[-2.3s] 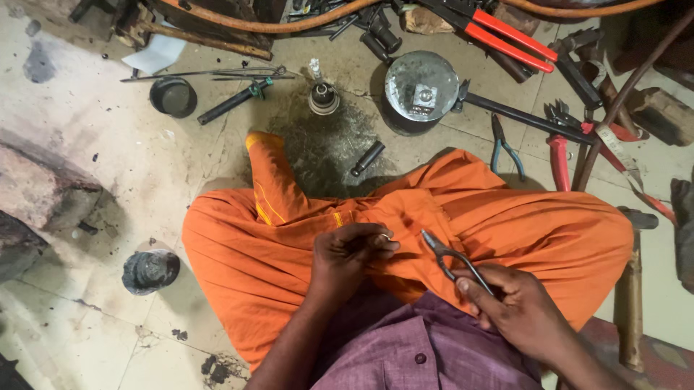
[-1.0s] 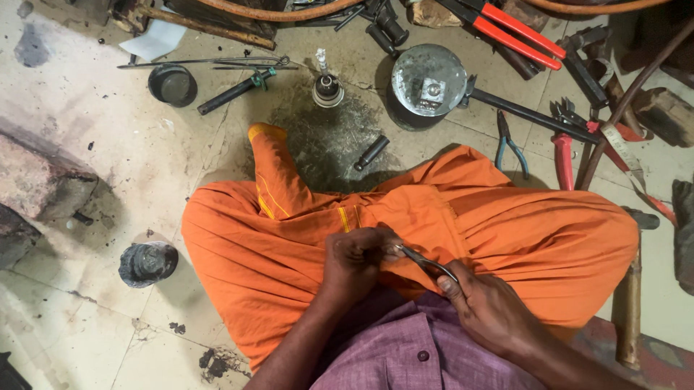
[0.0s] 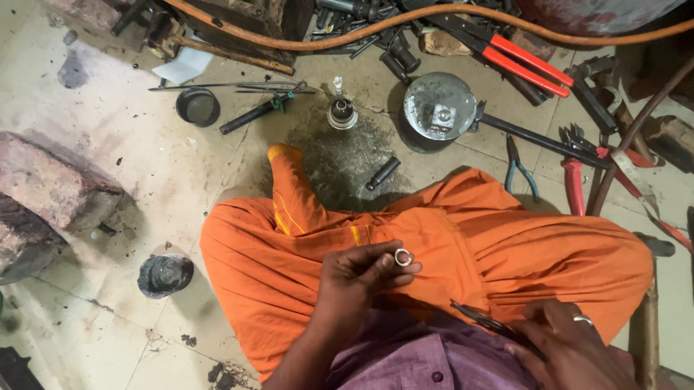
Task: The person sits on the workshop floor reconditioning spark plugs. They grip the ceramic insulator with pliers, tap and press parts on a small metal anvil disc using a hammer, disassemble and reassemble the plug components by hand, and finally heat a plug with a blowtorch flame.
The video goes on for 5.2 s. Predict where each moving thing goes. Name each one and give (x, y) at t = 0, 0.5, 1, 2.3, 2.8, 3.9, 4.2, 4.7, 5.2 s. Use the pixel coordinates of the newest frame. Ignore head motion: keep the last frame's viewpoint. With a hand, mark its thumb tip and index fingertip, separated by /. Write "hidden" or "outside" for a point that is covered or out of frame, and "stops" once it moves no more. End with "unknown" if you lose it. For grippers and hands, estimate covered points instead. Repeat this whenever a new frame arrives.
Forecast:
black metal pliers: (491, 324) (483, 318) (472, 311) stops
small silver ring: (403, 258) (415, 278) (456, 209) (412, 229) (414, 236) (392, 243) (392, 250) stops
plug-like metal piece with white tip and round base: (342, 108) (342, 108) (343, 107) (390, 243) (392, 247) (395, 248) (394, 252) stops
left hand: (387, 257)/(399, 248) (406, 279)/(410, 251) (348, 112)/(326, 89) (385, 256)/(391, 233) (390, 259)/(399, 223) (386, 253)/(386, 225) (386, 256)/(389, 233) (382, 255)/(385, 242) (381, 258)/(383, 251)
right hand: (505, 342)/(513, 319) (430, 279)/(420, 260) (461, 208)/(456, 205) (420, 223)/(406, 217) (425, 229)/(414, 226) (411, 255)/(401, 237) (408, 262)/(398, 236) (412, 256)/(410, 248) (403, 258)/(406, 251)

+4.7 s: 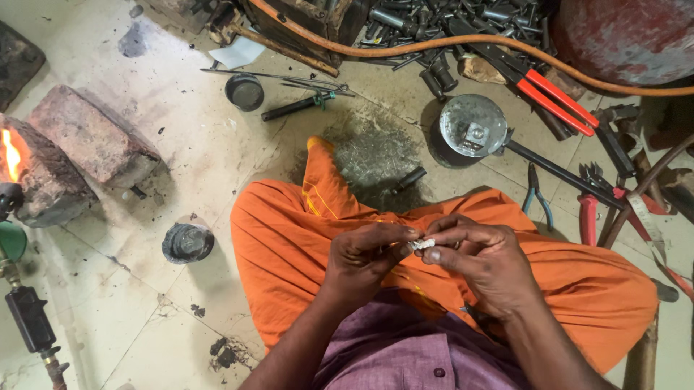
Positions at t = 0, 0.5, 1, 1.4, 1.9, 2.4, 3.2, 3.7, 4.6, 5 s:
blue-handled pliers: (535, 194) (535, 194) (535, 194) (535, 194) (535, 194) (536, 195) (459, 247) (405, 284) (387, 283) (379, 284)
small silver ring: (413, 246) (414, 242) (411, 242) (403, 246) (405, 250) (393, 253) (329, 264) (334, 269) (333, 273) (332, 276)
plug-like metal piece with white tip and round base: (419, 246) (420, 243) (417, 242) (410, 246) (410, 251) (390, 256) (334, 284) (337, 286) stops
left hand: (409, 249)/(414, 236) (408, 251)/(412, 244) (405, 249)/(408, 230) (398, 252)/(402, 234) (398, 255)/(407, 238) (386, 258)/(390, 235) (326, 271)/(327, 256) (332, 275)/(335, 261) (329, 281)/(329, 265) (325, 283)/(326, 269)
right hand: (433, 256)/(432, 249) (427, 256)/(431, 249) (423, 255)/(428, 247) (415, 262)/(419, 257) (417, 259)/(421, 250) (523, 202)/(536, 194) (515, 221)/(526, 217) (413, 312)/(421, 296) (400, 328)/(400, 294) (393, 330)/(391, 293)

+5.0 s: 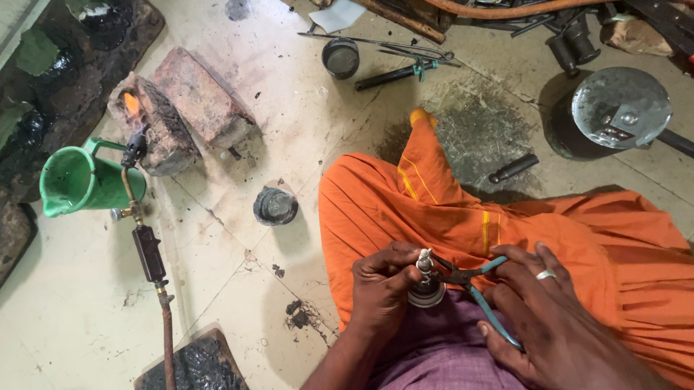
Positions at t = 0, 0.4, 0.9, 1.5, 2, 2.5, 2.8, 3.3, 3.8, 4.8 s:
blue-handled pliers: (474, 282) (464, 279) (465, 281) (465, 281) (529, 283) (505, 277) (493, 280) (487, 282) (487, 285) (490, 287)
small silver ring: (424, 265) (420, 262) (427, 265) (424, 261) (437, 256) (437, 262) (438, 270) stops
left hand: (416, 271)/(417, 257) (414, 268)/(413, 256) (420, 271)/(417, 259) (420, 269)/(416, 257) (430, 263)/(429, 246) (432, 267)/(434, 251) (433, 274)/(434, 258) (436, 275)/(434, 257) (436, 275)/(436, 262) (431, 280)/(435, 268)
right hand: (485, 334)/(488, 294) (474, 329)/(484, 296) (471, 332)/(480, 298) (473, 327)/(474, 291) (533, 311)/(526, 296) (517, 332)/(523, 300) (508, 337)/(509, 301) (502, 343)/(502, 295) (503, 348)/(502, 296) (507, 351)/(503, 299)

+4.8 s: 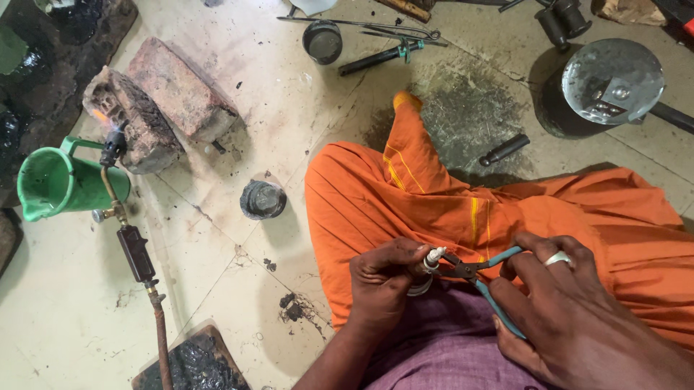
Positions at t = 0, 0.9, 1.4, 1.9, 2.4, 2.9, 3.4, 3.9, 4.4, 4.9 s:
blue-handled pliers: (479, 274) (482, 277) (482, 280) (474, 274) (542, 263) (501, 271) (494, 276) (513, 271) (506, 278) (500, 285)
small silver ring: (430, 263) (430, 266) (430, 268) (424, 263) (431, 260) (432, 263) (427, 267) (430, 264) (454, 255) (480, 247)
plug-like metal piece with white tip and round base: (424, 272) (424, 274) (424, 276) (419, 272) (424, 270) (426, 272) (422, 274) (426, 271) (462, 265) (477, 247)
left hand: (421, 269)/(425, 256) (420, 275)/(425, 259) (419, 276)/(426, 261) (417, 265)/(420, 252) (426, 265)/(429, 247) (427, 267)/(434, 250) (430, 276)/(429, 252) (431, 272)/(431, 251) (456, 266)/(465, 250) (472, 267)/(471, 244)
right hand: (498, 337)/(494, 284) (501, 333)/(502, 296) (504, 331)/(503, 301) (490, 322)/(491, 288) (565, 286)/(553, 288) (506, 299)/(520, 285) (508, 320)/(517, 295) (523, 320)/(528, 289) (504, 291)/(469, 265) (500, 261)/(493, 238)

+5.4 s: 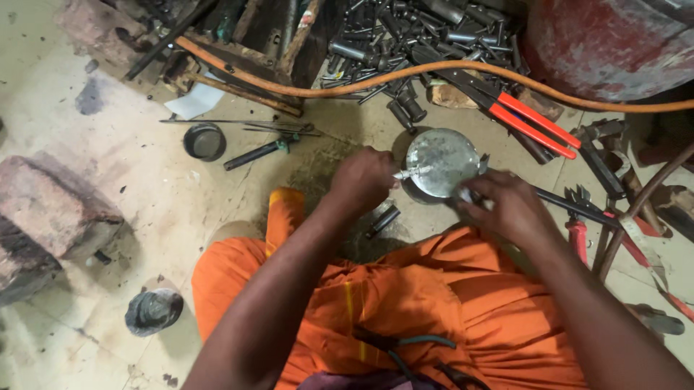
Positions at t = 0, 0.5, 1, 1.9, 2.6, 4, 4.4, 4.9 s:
plug-like metal piece with white tip and round base: (403, 174) (418, 172) stops
black-handled hammer: (551, 198) (551, 198) (546, 195) (503, 189) (505, 193) (506, 195) (494, 164) (445, 160)
small square metal die block: (472, 196) (488, 220) stops
left hand: (397, 180)/(386, 177) (411, 182)/(400, 173) (408, 181)/(403, 178) (414, 176)/(408, 176) (413, 178)/(407, 177) (410, 173)/(405, 172) (410, 175)/(405, 176) (409, 174)/(411, 172)
right hand: (465, 207)/(465, 187) (482, 233)/(484, 213) (510, 191)/(513, 172) (487, 187)/(467, 168) (488, 192)/(465, 171) (490, 209)/(464, 177) (477, 176)/(493, 146) (433, 176)/(439, 161)

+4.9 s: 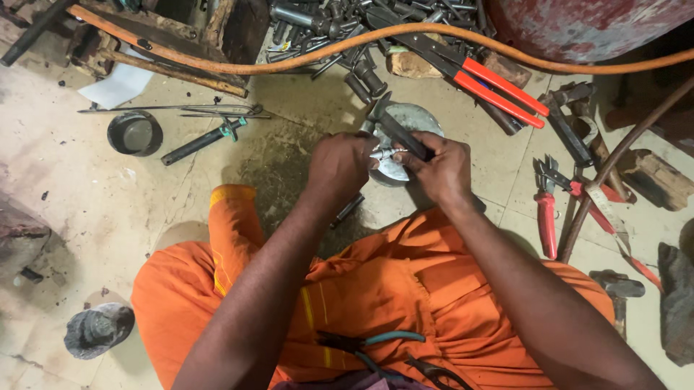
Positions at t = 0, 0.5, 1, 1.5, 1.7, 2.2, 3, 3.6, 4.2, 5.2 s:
small silver ring: hidden hidden hidden hidden hidden hidden hidden hidden (435, 275) (302, 345)
plug-like metal piece with white tip and round base: (381, 155) (384, 155) (379, 154) (392, 154) (391, 154) (389, 155) (393, 155) (392, 155) (434, 281) (307, 370)
black-handled hammer: (407, 140) (408, 136) (414, 135) (480, 180) (474, 179) (477, 183) (477, 185) (480, 185) (548, 204) (527, 235)
left hand: (370, 156)/(372, 154) (380, 163)/(376, 157) (383, 162)/(382, 152) (384, 160)/(384, 152) (383, 158)/(384, 151) (385, 158)/(381, 151) (382, 154)/(378, 145) (383, 155)/(381, 148) (430, 278)/(430, 255) (304, 356)/(307, 337)
right hand: (396, 157)/(402, 139) (396, 157)/(402, 142) (402, 152)/(412, 130) (453, 166)/(441, 146) (449, 169)/(431, 149) (448, 172)/(429, 155) (447, 173)/(429, 152) (449, 170)/(440, 150) (523, 203)/(521, 179) (418, 367)/(426, 354)

